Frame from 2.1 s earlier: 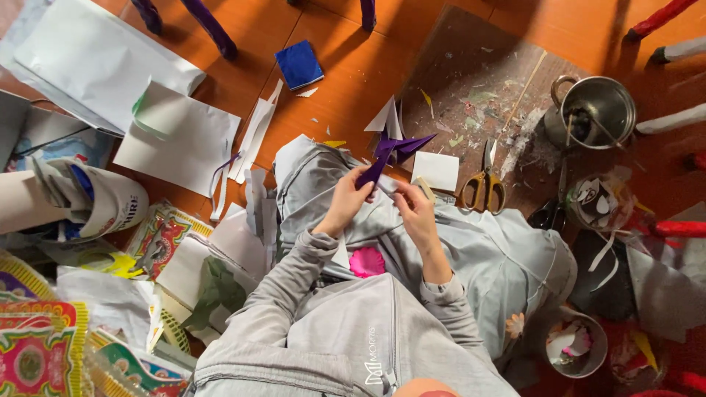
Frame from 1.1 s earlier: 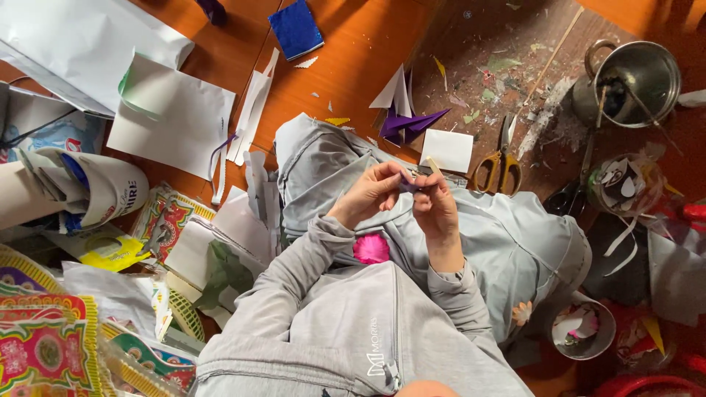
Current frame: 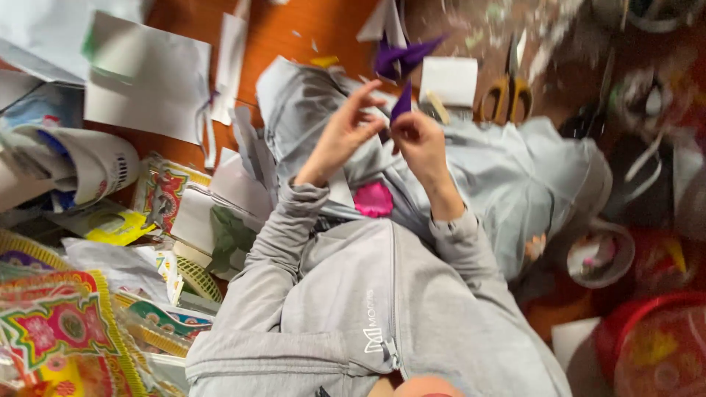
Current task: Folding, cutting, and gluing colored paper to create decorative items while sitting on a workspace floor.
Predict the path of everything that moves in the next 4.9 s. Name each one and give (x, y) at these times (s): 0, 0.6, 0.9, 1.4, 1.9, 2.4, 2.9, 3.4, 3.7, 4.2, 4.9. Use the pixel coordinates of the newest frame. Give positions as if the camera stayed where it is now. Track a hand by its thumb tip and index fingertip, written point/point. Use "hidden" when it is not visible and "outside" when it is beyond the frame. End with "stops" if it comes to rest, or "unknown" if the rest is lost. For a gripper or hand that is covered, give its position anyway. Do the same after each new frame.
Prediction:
small cream stapler: (437, 108) (437, 108) (443, 114) (445, 113) (448, 113) (423, 131) (417, 138) (436, 123) (472, 101) (435, 87) hidden
purple paper piece: (402, 106) (380, 82) (392, 94) (392, 91) (392, 87) (409, 106) (424, 127) (415, 99) (440, 104) (528, 57) (528, 57)
purple paper piece: hidden hidden hidden hidden hidden hidden hidden hidden hidden (420, 79) (415, 118)
left hand: (382, 123)/(377, 83) (368, 99)/(372, 101) (380, 107)/(386, 109) (380, 104)/(384, 105) (379, 102)/(385, 102) (394, 119)/(395, 112) (402, 135)/(409, 122) (391, 104)/(396, 103) (409, 111)/(412, 109) (402, 113)/(406, 106) (408, 108)/(414, 96)
right hand: (390, 132)/(394, 129) (452, 92)/(457, 85) (447, 126)/(455, 105) (424, 132)/(425, 124) (424, 115)/(434, 123) (415, 143)/(421, 115) (409, 144)/(410, 137) (415, 135)/(435, 111) (459, 103)/(482, 88) (436, 83)/(446, 64) (440, 130)/(444, 125)

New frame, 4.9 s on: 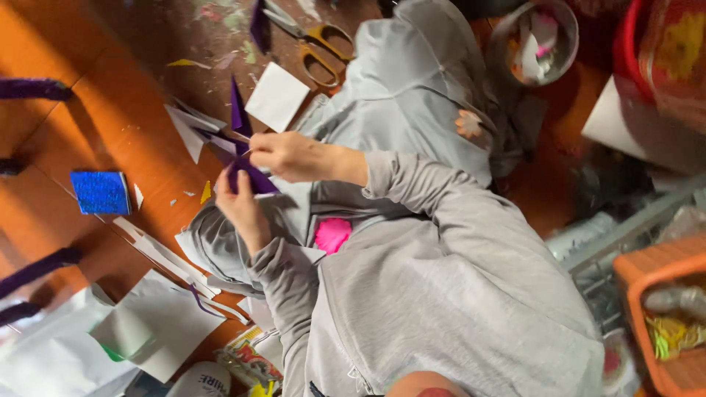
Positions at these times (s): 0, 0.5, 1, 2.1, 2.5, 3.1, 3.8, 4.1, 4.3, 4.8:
small cream stapler: hidden hidden (285, 168) (285, 172) (278, 178) (280, 175) (267, 151) (263, 155) (274, 123) (262, 159)
purple paper piece: (249, 176) (248, 182) (224, 163) (244, 179) (243, 180) (238, 176) (239, 145) (237, 144) (238, 146) (242, 151)
left hand: (243, 171)/(236, 160) (234, 176)/(239, 170) (217, 183)/(218, 188) (235, 181)/(224, 181) (231, 181)/(223, 178) (238, 175)/(221, 174) (255, 176)/(250, 169) (253, 174)/(261, 170) (246, 174)/(252, 170) (240, 180)/(235, 176)
right hand: (266, 165)/(259, 163) (253, 189)/(243, 187) (241, 152)/(236, 154) (253, 174)/(252, 171) (254, 178)/(250, 175) (253, 178)/(250, 171) (252, 169)/(251, 158) (251, 174)/(237, 155) (259, 84)/(251, 92) (263, 174)/(248, 159)

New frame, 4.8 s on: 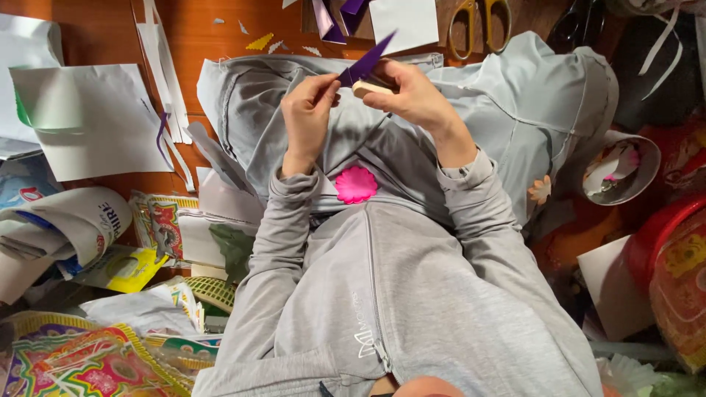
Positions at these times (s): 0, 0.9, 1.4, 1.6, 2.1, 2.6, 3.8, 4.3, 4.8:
small cream stapler: (374, 87) (385, 80) (410, 36) outside (447, 76) (412, 102) (410, 127) (408, 113) (406, 97)
purple paper piece: (365, 63) (397, 63) (398, 50) hidden hidden hidden hidden hidden hidden
purple paper piece: (353, 12) (353, 12) (353, 12) (353, 12) (397, 30) (373, 82) (371, 109) (369, 86) (390, 58)
left hand: (337, 85)/(336, 77) (365, 91)/(373, 60) (383, 86)/(380, 62) (378, 80)/(374, 51) (385, 49)/(383, 32) (377, 84)/(374, 67) (366, 101)/(362, 88) (370, 100)/(369, 61) (363, 94)/(371, 98)
right hand: (365, 100)/(360, 75) (370, 86)/(376, 90) (396, 34)/(414, 18) outside (428, 68)/(436, 63) (390, 86)/(389, 80) (383, 110)/(386, 103) (370, 115)/(374, 111) (379, 100)/(391, 74)

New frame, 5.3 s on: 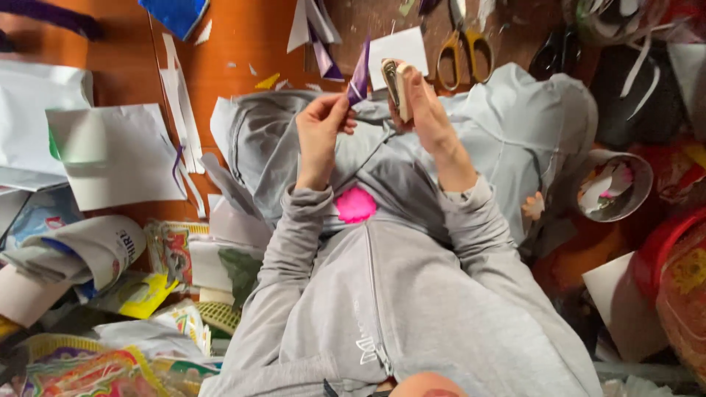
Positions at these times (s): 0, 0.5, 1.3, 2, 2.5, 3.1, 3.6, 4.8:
small cream stapler: (397, 88) (383, 114) (417, 76) (403, 110) (399, 122) (394, 136) (393, 135) (411, 97)
purple paper piece: (359, 77) (397, 96) (396, 20) stops
purple paper piece: (327, 60) (327, 60) (325, 46) (329, 70) (353, 91) (364, 106) (363, 119) (363, 77)
left hand: (342, 103)/(348, 101) (356, 118)/(366, 96) (368, 73)/(360, 52) (326, 82)/(323, 78) (341, 111)/(345, 96) (346, 111)/(352, 107) (354, 113)/(358, 103) (346, 105)/(351, 105)
right hand: (417, 75)/(387, 68) (377, 122)/(374, 116) (421, 75)/(414, 79) (387, 95)/(392, 90) (363, 123)/(355, 113) (389, 91)/(380, 94) (374, 115)/(377, 108) (441, 49)/(426, 41)

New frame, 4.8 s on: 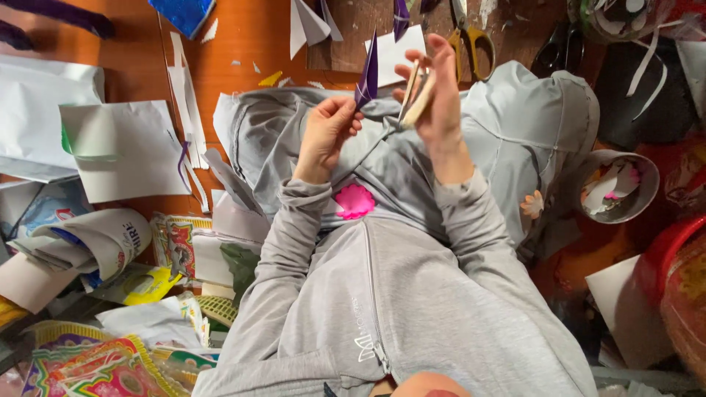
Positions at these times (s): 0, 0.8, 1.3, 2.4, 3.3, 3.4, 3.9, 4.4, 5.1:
small cream stapler: (416, 95) (380, 106) (407, 75) (399, 86) (383, 139) (386, 140) (383, 147) (370, 135) (384, 107)
purple paper piece: (367, 75) (390, 87) (374, 70) (380, 17) stops
purple paper piece: (304, 26) (304, 26) (304, 26) (325, 37) (352, 117) (350, 114) (351, 135) (334, 127) (360, 85)
left hand: (350, 103)/(355, 103) (355, 112)/(363, 88) (364, 92)/(362, 83) (325, 62)/(315, 53) (347, 123)/(346, 117) (345, 117)/(348, 115) (349, 121)/(358, 114) (353, 129)/(344, 93) (350, 104)/(358, 103)
right hand: (447, 46)/(431, 38) (373, 115)/(374, 101) (409, 75)/(404, 68) (404, 80)/(392, 68) (371, 105)/(366, 103) (376, 103)/(370, 92) (371, 113)/(369, 108) (352, 140)/(353, 136) (366, 108)/(376, 81)

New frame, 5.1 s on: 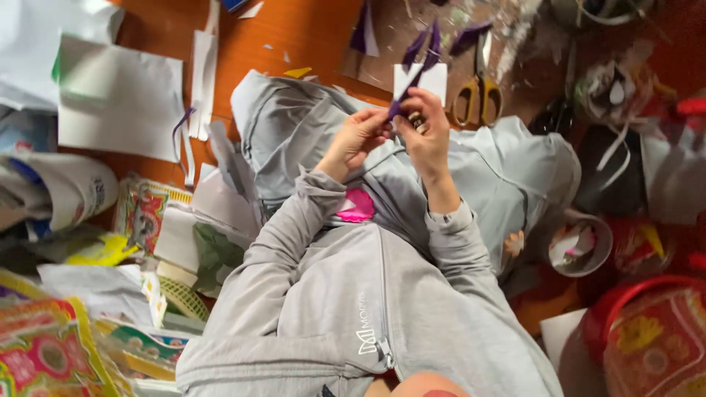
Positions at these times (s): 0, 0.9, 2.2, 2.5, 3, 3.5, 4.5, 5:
small cream stapler: (417, 120) (420, 143) (435, 121) (426, 133) (412, 152) (410, 152) (414, 125) (429, 131)
purple paper piece: (404, 94) (437, 112) (440, 58) stops
purple paper piece: (363, 32) (363, 32) (365, 50) (379, 109) (376, 119) (375, 123) (378, 109) (366, 96)
left hand: (379, 113)/(386, 114) (399, 118)/(399, 112) (374, 50)/(358, 45) (390, 111)/(391, 79) (381, 117)/(382, 114) (374, 112)/(378, 118) (376, 117)/(381, 99) (360, 114)/(364, 117)
right hand: (400, 117)/(417, 94) (414, 123)/(413, 128) (422, 120)/(428, 107) (405, 125)/(402, 105) (404, 122)/(402, 118) (408, 116)/(401, 117) (389, 122)/(397, 114) (441, 92)/(437, 78)

